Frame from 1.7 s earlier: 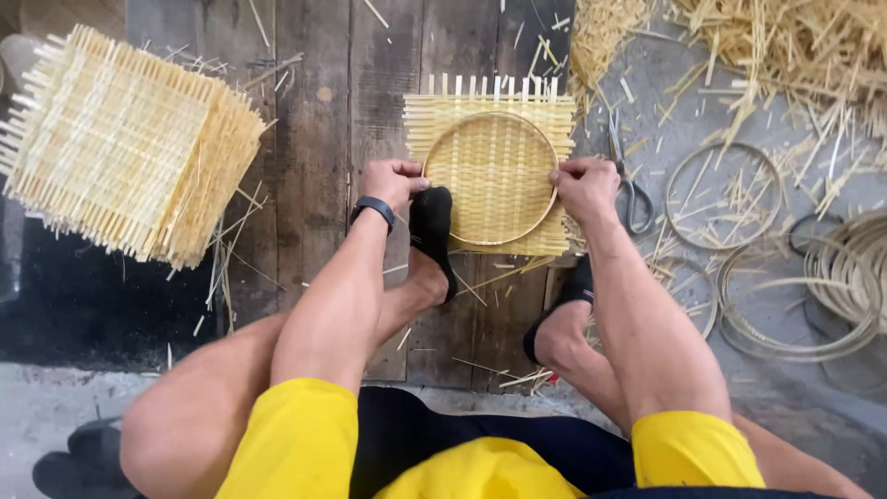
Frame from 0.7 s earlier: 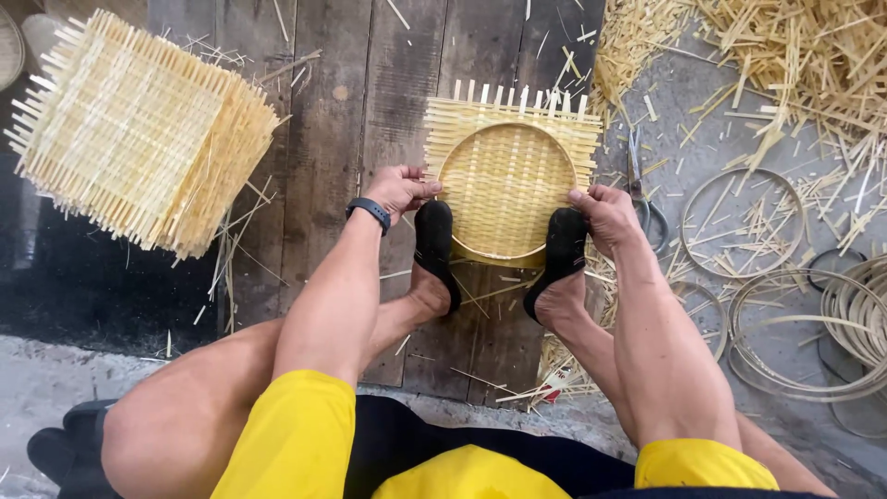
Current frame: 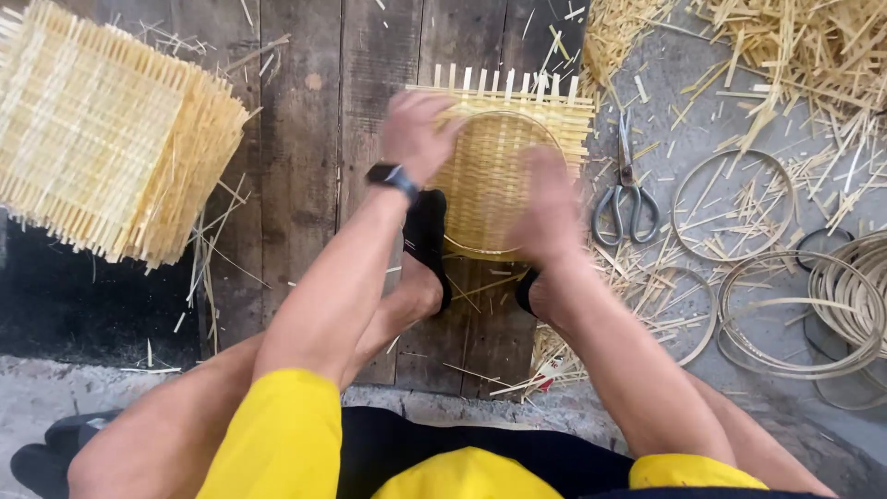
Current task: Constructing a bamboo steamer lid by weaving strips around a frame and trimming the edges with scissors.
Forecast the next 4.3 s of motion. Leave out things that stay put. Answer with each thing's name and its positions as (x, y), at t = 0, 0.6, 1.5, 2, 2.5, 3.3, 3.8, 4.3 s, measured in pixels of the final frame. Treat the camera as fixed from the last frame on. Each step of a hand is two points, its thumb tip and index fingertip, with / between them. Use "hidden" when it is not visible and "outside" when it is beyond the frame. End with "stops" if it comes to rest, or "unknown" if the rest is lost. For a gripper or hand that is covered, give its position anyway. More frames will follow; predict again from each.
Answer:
woven bamboo mat: (499, 177) (489, 178) (480, 201) (472, 208) (504, 157) (512, 181) (512, 182) (502, 182)
bamboo hoop: (499, 183) (489, 178) (480, 202) (472, 208) (504, 157) (514, 182) (513, 184) (501, 185)
large metal scissors: (625, 186) (625, 186) (625, 186) (625, 186) (625, 186) (598, 199) (630, 195) (597, 220)
left hand: (459, 119)/(455, 107) (478, 118)/(490, 120) (485, 118)/(464, 134) (415, 161)/(407, 172) (487, 126)/(464, 99) (537, 201)/(491, 130) (530, 217)/(512, 140) (524, 216)/(487, 136)
right hand: (501, 200)/(526, 152) (515, 135)/(510, 121) (529, 114)/(531, 130) (424, 134)/(459, 144) (720, 212)/(733, 215) (597, 235)/(605, 231) (621, 203)/(616, 209) (584, 234)/(605, 249)

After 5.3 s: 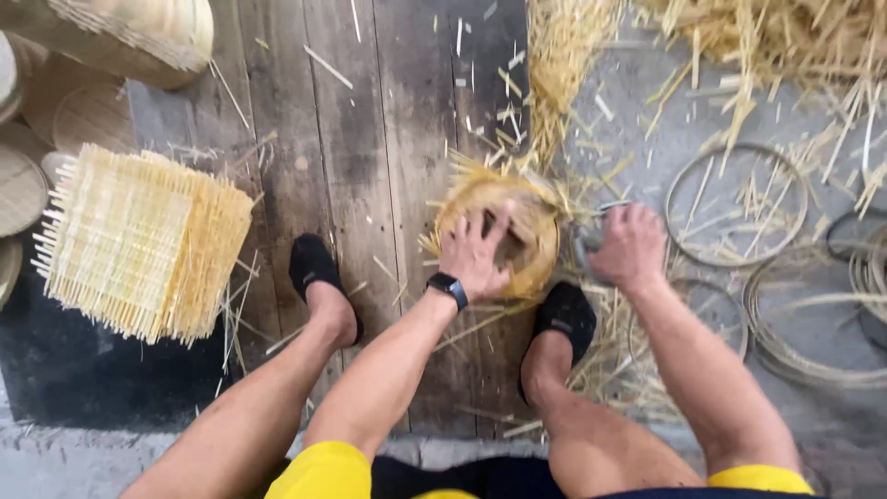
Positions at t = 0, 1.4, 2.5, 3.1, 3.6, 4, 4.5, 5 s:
woven bamboo mat: (499, 233) (489, 238) (493, 239) (487, 237) (484, 232) (483, 236) (481, 235) (483, 244)
round wooden mold with handle: (503, 236) (498, 235) (501, 242) (494, 235) (487, 228) (486, 233) (481, 230) (486, 238)
large metal scissors: (582, 222) (575, 216) (567, 210) (576, 211) (580, 211) (575, 215) (575, 210) (623, 169)
left hand: (504, 271)/(504, 198) (499, 275)/(518, 221) (476, 266)/(518, 209) (484, 270)/(514, 208) (510, 270)/(520, 235) (503, 272)/(525, 232) (493, 271)/(524, 254) (517, 271)/(525, 257)
right hand: (584, 232)/(623, 218) (604, 227)/(616, 212) (579, 225)/(613, 206) (599, 220)/(615, 209) (599, 223)/(613, 211) (586, 237)/(608, 214) (597, 229)/(616, 214) (625, 206)/(648, 202)

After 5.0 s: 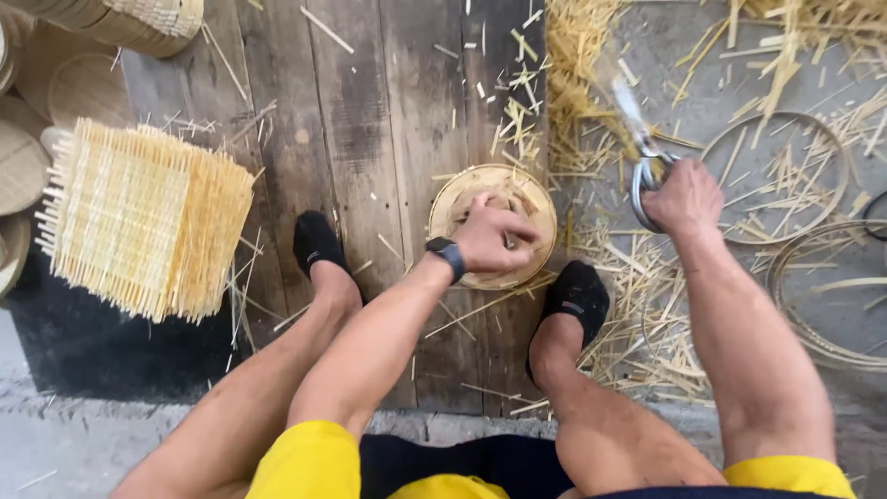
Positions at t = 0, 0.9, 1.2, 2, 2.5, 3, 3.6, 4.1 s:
woven bamboo mat: (492, 227) (502, 233) (499, 235) (498, 217) (502, 241) (497, 242) (460, 224) outside
bamboo hoop: (492, 227) (502, 233) (499, 235) (498, 217) (502, 241) (497, 242) (460, 224) outside
round wooden mold with handle: (495, 222) (501, 234) (500, 237) (502, 215) (516, 243) (514, 241) (637, 214) (572, 237)
large metal scissors: (643, 150) (636, 170) stops
left hand: (526, 256)/(535, 241) (462, 166)/(455, 169) (449, 227)/(446, 226) (463, 243)/(467, 238) (447, 235)/(465, 242) (443, 222)/(464, 224) (430, 261)/(436, 260) (505, 210)/(509, 229)
right hand: (641, 189)/(666, 185) (556, 243)/(558, 242) (558, 240)/(557, 244) (538, 252)/(539, 247) (489, 259)/(545, 208) (499, 257)/(544, 212) (673, 213)/(658, 184) (615, 235)/(594, 219)

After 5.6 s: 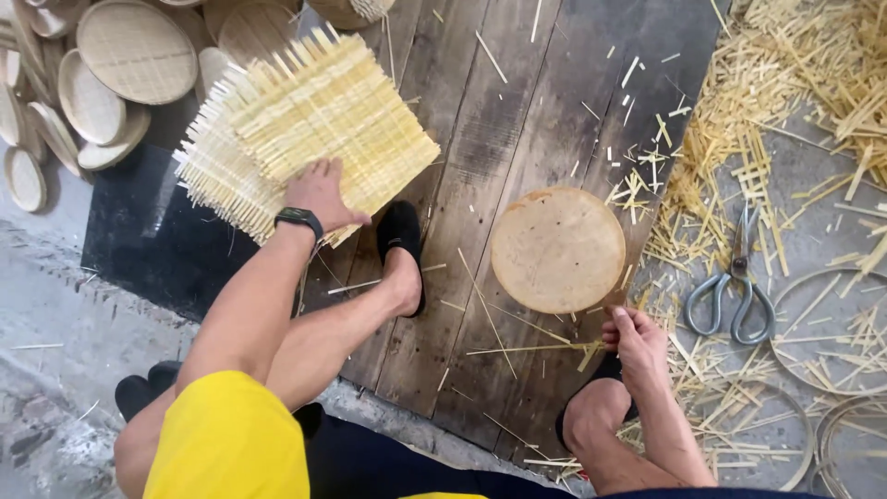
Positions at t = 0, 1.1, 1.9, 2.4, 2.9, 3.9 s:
woven bamboo mat: (333, 132) (576, 236) (583, 240) stops
bamboo hoop: (836, 333) (836, 333) (850, 338) (843, 375) outside (586, 252)
left hand: (365, 205)/(341, 165) (509, 263)/(514, 224) (482, 220)/(460, 188) (720, 282)/(750, 239) (666, 208)/(642, 294) (523, 168)/(540, 196)
right hand: (619, 310)/(608, 310) (619, 276)/(623, 268) (783, 377)/(792, 374) (862, 318)/(859, 288) (655, 316)/(646, 294) (591, 339)/(606, 321)

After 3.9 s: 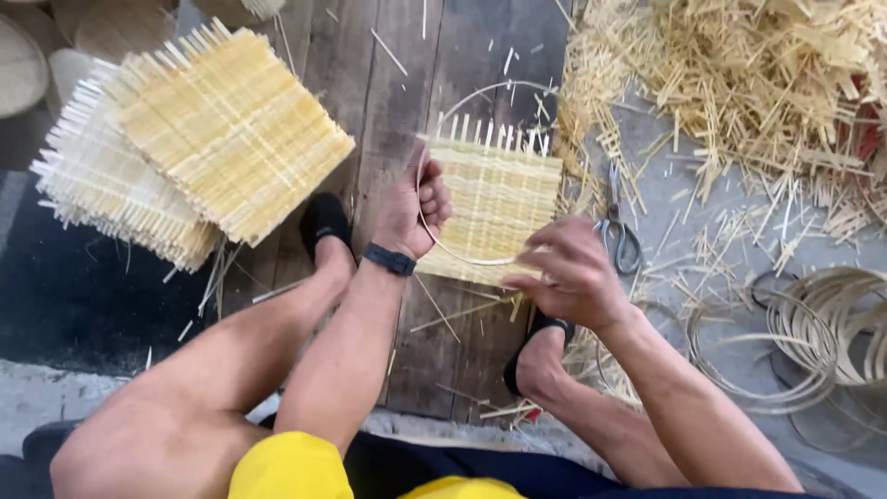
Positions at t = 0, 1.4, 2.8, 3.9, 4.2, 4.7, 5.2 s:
woven bamboo mat: (492, 205) (492, 205) (492, 205) (478, 214) (493, 182) (513, 178) (492, 205)
bamboo hoop: (499, 173) (499, 184) (481, 211) (476, 227) (488, 212) (498, 206) (485, 228)
left hand: (418, 143)/(437, 169) (416, 158)/(434, 178) (420, 212)/(414, 200) (420, 225)/(412, 217) (476, 164)/(472, 162) (478, 167)/(482, 170) (473, 175)/(474, 180)
right hand: (507, 281)/(515, 263) (598, 178)/(571, 194) (537, 213)/(544, 209) (536, 221)/(542, 218) (446, 276)/(453, 230) (454, 268)/(453, 234) (495, 186)/(494, 182)

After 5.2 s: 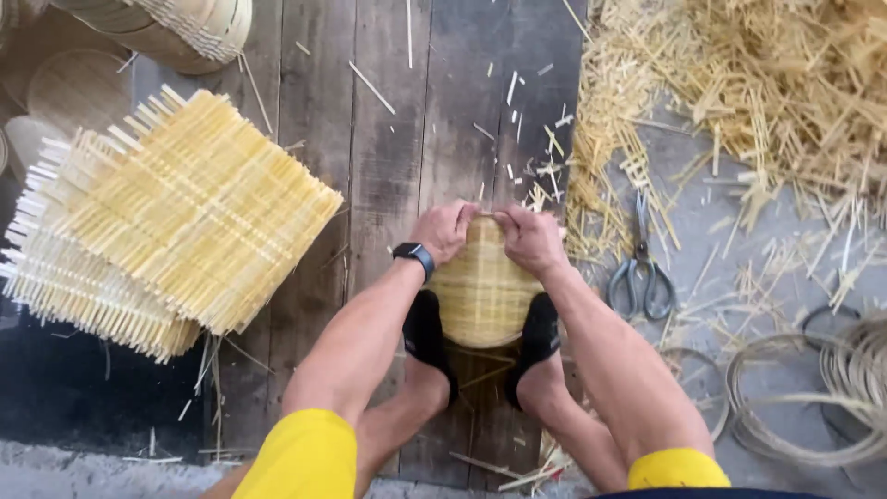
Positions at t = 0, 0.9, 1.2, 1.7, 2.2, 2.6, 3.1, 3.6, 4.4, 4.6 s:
round wooden mold with handle: hidden (491, 242) (490, 242) (502, 236) (491, 243) (487, 245) (493, 251) (492, 256) (497, 259) (500, 262)
large metal scissors: (642, 263) (642, 263) (628, 232) (625, 265) (608, 279) (567, 266) (571, 255) (580, 250) stops
woven bamboo mat: (484, 280) (504, 253) (509, 245) (516, 235) (500, 240) (493, 245) (500, 250) (502, 251) (509, 257) (513, 260)
bamboo hoop: (484, 280) (492, 246) (491, 247) (496, 240) (486, 245) (483, 248) (488, 253) (487, 255) (493, 261) (496, 264)
left hand: (471, 208)/(473, 209) (497, 283)/(515, 284) (481, 288)/(527, 243) (523, 257)/(500, 204) (522, 265)/(486, 203) (522, 261)/(471, 211) (513, 283)/(486, 212) (489, 299)/(510, 227) (490, 299)/(512, 224) (483, 305)/(528, 238)
right hand: (496, 219)/(496, 213) (655, 272)/(664, 262) (606, 272)/(635, 248) (584, 295)/(596, 297) (563, 302)/(573, 313) (553, 294)/(586, 285) (565, 276)/(595, 274) (580, 271)/(602, 271) (587, 271)/(603, 264) (572, 272)/(598, 262)

